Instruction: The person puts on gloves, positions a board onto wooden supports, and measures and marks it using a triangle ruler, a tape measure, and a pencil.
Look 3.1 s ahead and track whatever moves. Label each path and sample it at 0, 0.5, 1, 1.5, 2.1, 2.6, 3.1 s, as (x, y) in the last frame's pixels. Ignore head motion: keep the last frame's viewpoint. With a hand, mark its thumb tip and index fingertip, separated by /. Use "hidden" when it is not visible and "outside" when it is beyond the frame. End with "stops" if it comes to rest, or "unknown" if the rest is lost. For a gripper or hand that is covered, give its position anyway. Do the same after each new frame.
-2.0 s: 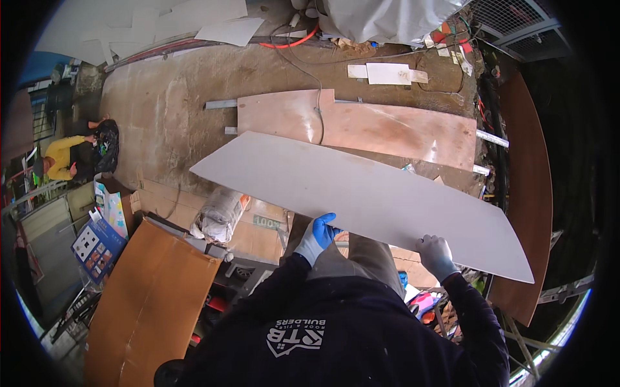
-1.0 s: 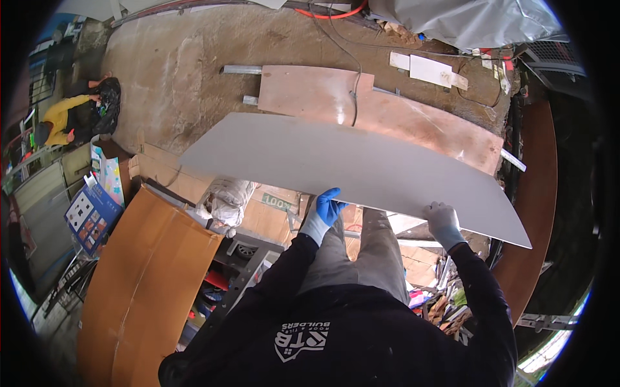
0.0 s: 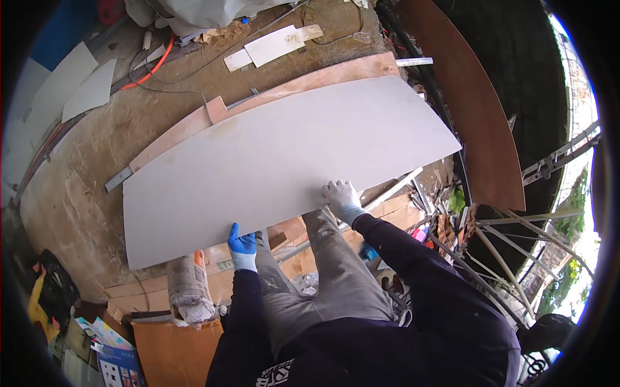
large white board: (287, 157) (274, 164) (264, 166) (293, 152) (497, 85) (585, 126) (542, 70)
left hand: (233, 223)/(236, 216) (239, 231)/(241, 224) (238, 227)/(238, 221) (229, 224)/(226, 213) (391, 197)/(405, 191) (457, 130)/(453, 131) (329, 77)/(340, 78)
right hand: (329, 198)/(327, 192) (337, 204)/(345, 204) (350, 178)/(341, 177) (381, 143)/(375, 141) (566, 100)/(558, 88) unknown

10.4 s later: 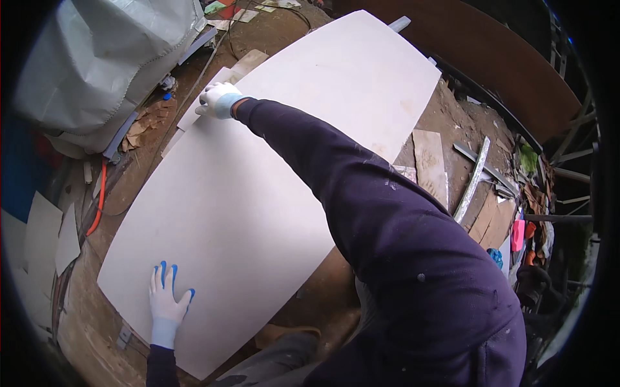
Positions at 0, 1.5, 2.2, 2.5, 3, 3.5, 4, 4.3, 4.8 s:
large white board: (276, 169) (233, 204) (236, 199) (261, 173) (266, 165) (259, 170) (317, 166) stops
left hand: (184, 294)/(168, 269) (220, 352)/(219, 343) (205, 350)/(206, 339) (198, 350)/(199, 339) (194, 350)/(198, 340) (191, 336)/(198, 338) (164, 273)/(153, 240) (153, 253)/(144, 226) (150, 253)/(144, 216)
right hand: (197, 113)/(207, 106) (390, 135)/(387, 142) (401, 146)/(398, 153) (391, 150)/(386, 157) (385, 149)/(383, 156) (394, 171)/(379, 176) (401, 246)/(398, 247) (392, 287)/(391, 286) (380, 366)/(382, 364)

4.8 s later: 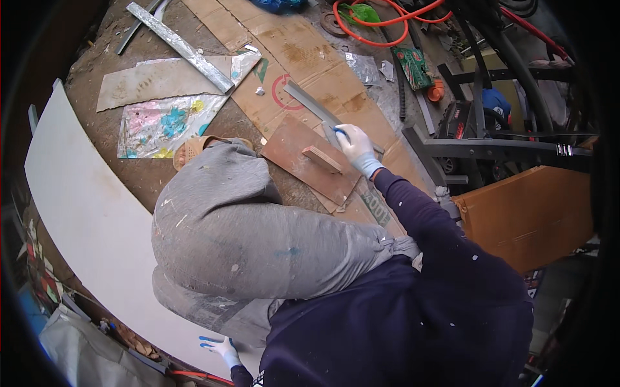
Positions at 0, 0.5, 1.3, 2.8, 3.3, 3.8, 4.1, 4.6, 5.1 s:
metal triangle ruler: hidden (367, 152) hidden (141, 212) stops
left hand: (227, 337)/(197, 340) (223, 348)/(207, 338) (239, 330)/(205, 338) (142, 235)/(148, 238) (142, 246)/(134, 246) stops
right hand: (340, 138)/(339, 134) (363, 169)/(368, 163) (380, 91)/(378, 90) (159, 205)/(161, 203) (158, 205)/(160, 203) (158, 204)/(159, 201) (158, 204)/(159, 201) (158, 203)/(159, 200) (153, 201)/(158, 200)

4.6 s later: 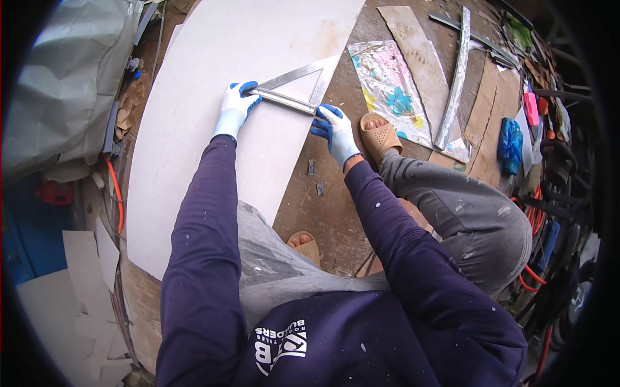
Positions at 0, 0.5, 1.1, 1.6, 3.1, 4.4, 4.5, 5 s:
left hand: (258, 98)/(254, 85) (258, 98)/(255, 85) (259, 97)/(256, 83) (259, 97)/(257, 83) (255, 89)/(246, 83) (226, 85)/(226, 85) stops
right hand: (321, 108)/(320, 106) (322, 102)/(320, 105) (322, 102)/(320, 104) (324, 102)/(320, 104) (320, 107)/(318, 107) (370, 113)/(360, 115) stops

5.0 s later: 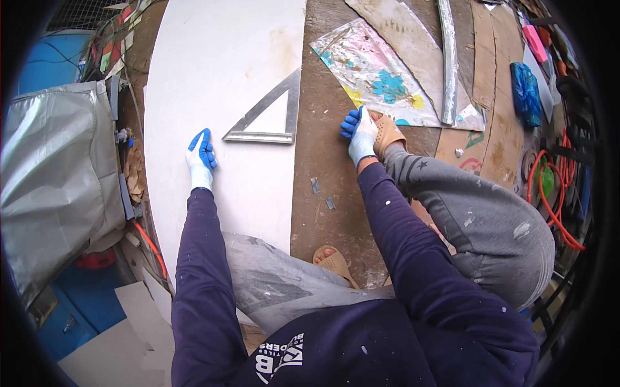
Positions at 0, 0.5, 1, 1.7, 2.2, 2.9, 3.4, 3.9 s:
metal triangle ruler: (271, 116) (271, 116) (271, 116) (271, 115) outside (462, 282) (442, 271) hidden
left hand: (206, 132)/(208, 131) (206, 132)/(207, 131) (206, 132)/(206, 131) (205, 127)/(209, 130) (216, 175)/(184, 153) (202, 166)/(177, 141) (212, 172)/(181, 151) (226, 168)/(200, 150)
right hand: (362, 106)/(351, 112) (362, 106)/(351, 112) (361, 106)/(350, 112) (266, 146)/(266, 131) (423, 8)/(430, 6) (450, 278)/(454, 280) (446, 261)/(447, 262) (452, 180)/(451, 181)

